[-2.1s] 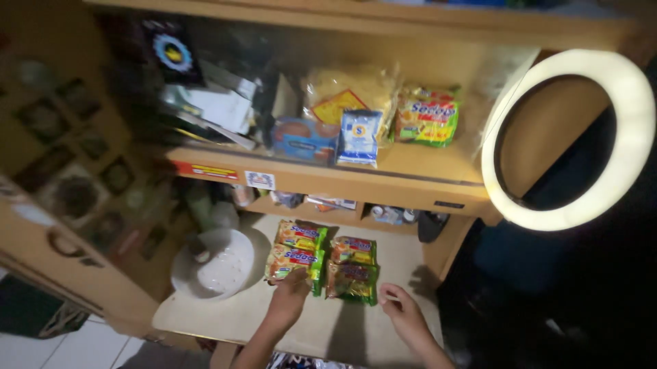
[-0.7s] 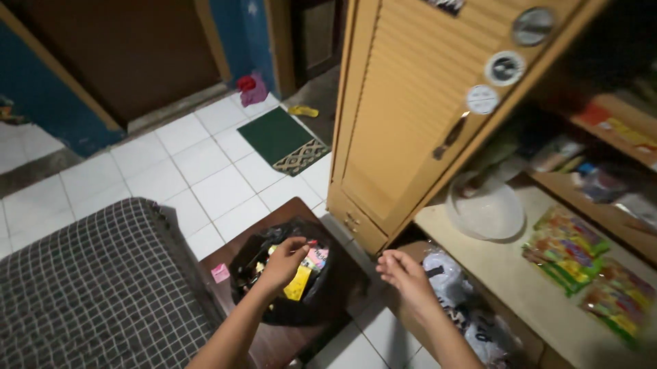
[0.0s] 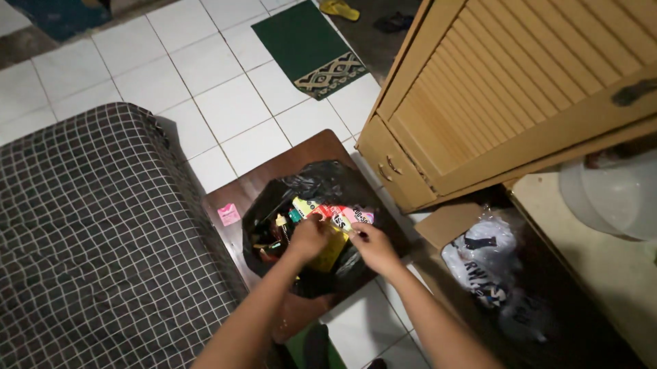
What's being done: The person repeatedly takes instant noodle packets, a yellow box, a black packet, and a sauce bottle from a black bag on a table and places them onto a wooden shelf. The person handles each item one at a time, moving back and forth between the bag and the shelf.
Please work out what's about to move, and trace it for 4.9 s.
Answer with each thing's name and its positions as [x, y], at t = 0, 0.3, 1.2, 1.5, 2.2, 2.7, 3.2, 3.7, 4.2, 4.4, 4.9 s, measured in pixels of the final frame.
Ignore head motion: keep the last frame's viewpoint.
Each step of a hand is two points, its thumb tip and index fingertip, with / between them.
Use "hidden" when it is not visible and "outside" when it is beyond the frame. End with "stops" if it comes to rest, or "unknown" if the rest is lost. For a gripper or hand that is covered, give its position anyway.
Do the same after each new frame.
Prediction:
yellow box: [328, 251] [335, 237] [408, 265] outside hidden hidden hidden hidden hidden hidden hidden
left hand: [331, 228]/[324, 218] [341, 238]/[326, 221] [381, 239]/[391, 243] [574, 367]/[564, 367] unknown
right hand: [350, 234]/[352, 227] [340, 233]/[342, 226] [438, 273]/[450, 239] outside/[646, 291] unknown

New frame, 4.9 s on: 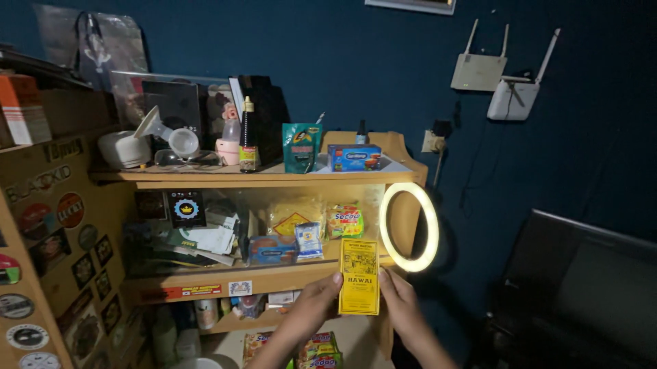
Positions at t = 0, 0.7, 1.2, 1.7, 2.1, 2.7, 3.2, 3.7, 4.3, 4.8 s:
yellow box: [359, 277] [380, 276] [377, 302] outside outside outside outside outside stops
left hand: [338, 276]/[357, 281] [360, 275]/[378, 280] [359, 302]/[371, 307] outside outside outside outside outside outside outside
right hand: [382, 274]/[366, 275] [401, 272]/[387, 263] [395, 296]/[381, 288] outside/[375, 366] outside outside outside outside outside outside

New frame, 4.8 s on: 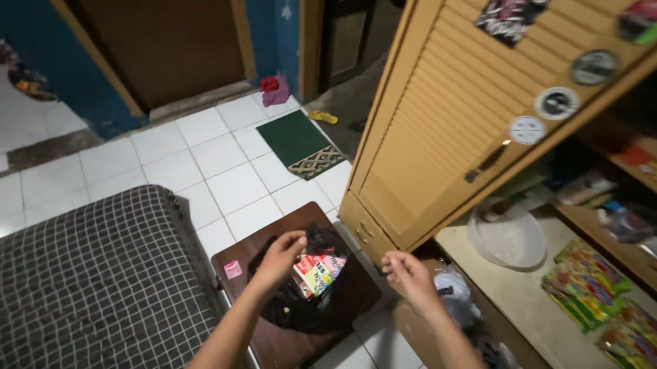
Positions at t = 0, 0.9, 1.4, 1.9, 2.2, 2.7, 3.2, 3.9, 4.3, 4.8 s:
black coffee packet: hidden [291, 283] [293, 287] [313, 270] [340, 259] [432, 246] outside outside hidden hidden
left hand: [304, 241]/[306, 236] [286, 262]/[285, 261] [278, 282]/[283, 273] [303, 273]/[298, 253] [330, 261]/[332, 252] [430, 247]/[419, 239] outside outside outside outside
right hand: [395, 260]/[386, 256] [293, 297]/[300, 288] [302, 291]/[305, 282] [328, 264]/[322, 258] [363, 250]/[355, 244] [431, 282]/[432, 257] outside/[651, 333] outside outside outside

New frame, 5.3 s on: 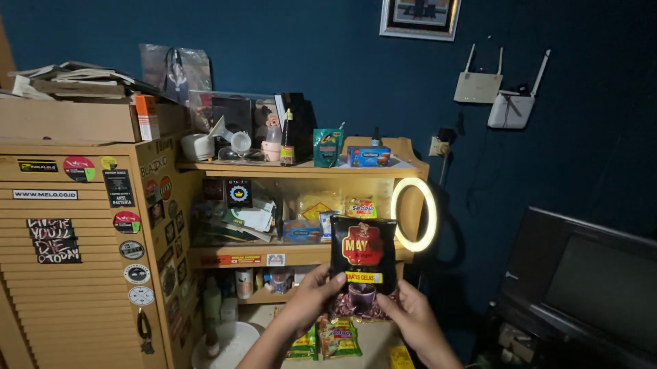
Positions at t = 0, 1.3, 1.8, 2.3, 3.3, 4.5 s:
black coffee packet: [363, 268] [358, 273] [363, 274] [365, 278] [361, 282] [354, 293]
left hand: [344, 275]/[352, 269] [334, 270]/[348, 269] [343, 276]/[354, 278] [349, 283]/[355, 280] [343, 287]/[353, 290] [332, 295]/[342, 294]
right hand: [379, 296]/[374, 286] [375, 301]/[369, 290] [385, 298]/[372, 294] [387, 299]/[373, 295] [385, 304]/[372, 302] [378, 318]/[369, 305]

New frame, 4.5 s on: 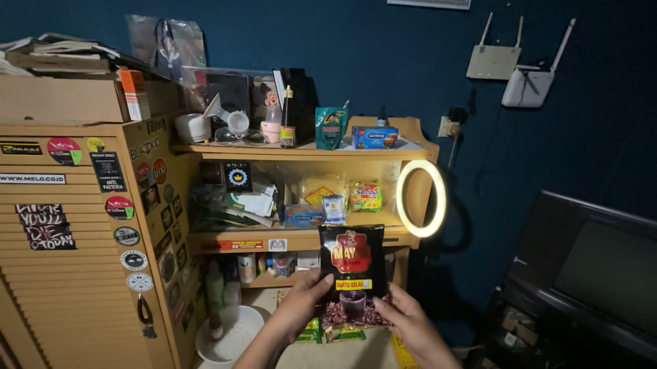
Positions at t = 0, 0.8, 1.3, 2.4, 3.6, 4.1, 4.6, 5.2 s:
black coffee packet: [353, 275] [356, 264] [352, 277] [316, 319] [374, 321] [375, 314] stops
left hand: [331, 277]/[341, 276] [336, 267]/[346, 264] [332, 278]/[340, 277] [309, 331]/[304, 315] [371, 322]/[366, 318] [367, 318]/[357, 308] [304, 319]/[301, 312] outside
right hand: [377, 300]/[369, 287] [383, 290]/[372, 276] [382, 295]/[370, 281] [328, 329]/[325, 324] [387, 334]/[392, 323] [390, 329]/[392, 318] [355, 305]/[353, 292] [238, 362]/[232, 348]

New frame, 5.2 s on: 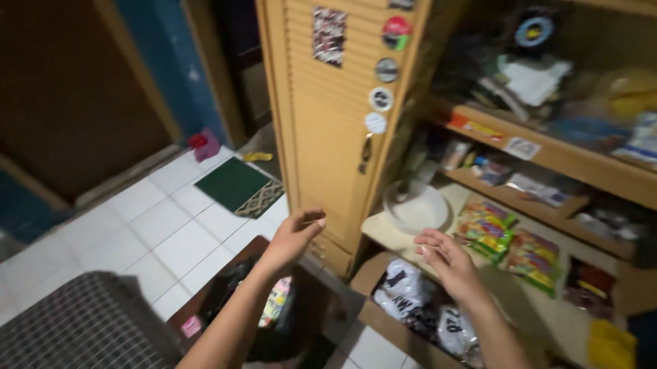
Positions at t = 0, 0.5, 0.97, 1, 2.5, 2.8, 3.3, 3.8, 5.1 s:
dark sauce bottle with yellow cap: hidden hidden [232, 304] [232, 304] [231, 302] [237, 278] [290, 236] [381, 250] outside
left hand: [322, 222]/[321, 213] [248, 272]/[248, 266] [231, 303]/[230, 301] [230, 304]/[229, 302] [232, 299]/[230, 291] [235, 272]/[237, 265] [281, 218]/[296, 211] [384, 204]/[404, 220] outside
right hand: [426, 250]/[422, 233] [329, 279]/[325, 267] [281, 303]/[279, 299] [277, 304]/[276, 301] [240, 330]/[244, 307] [248, 304]/[250, 282] [307, 264]/[304, 252] [409, 275]/[365, 259] outside

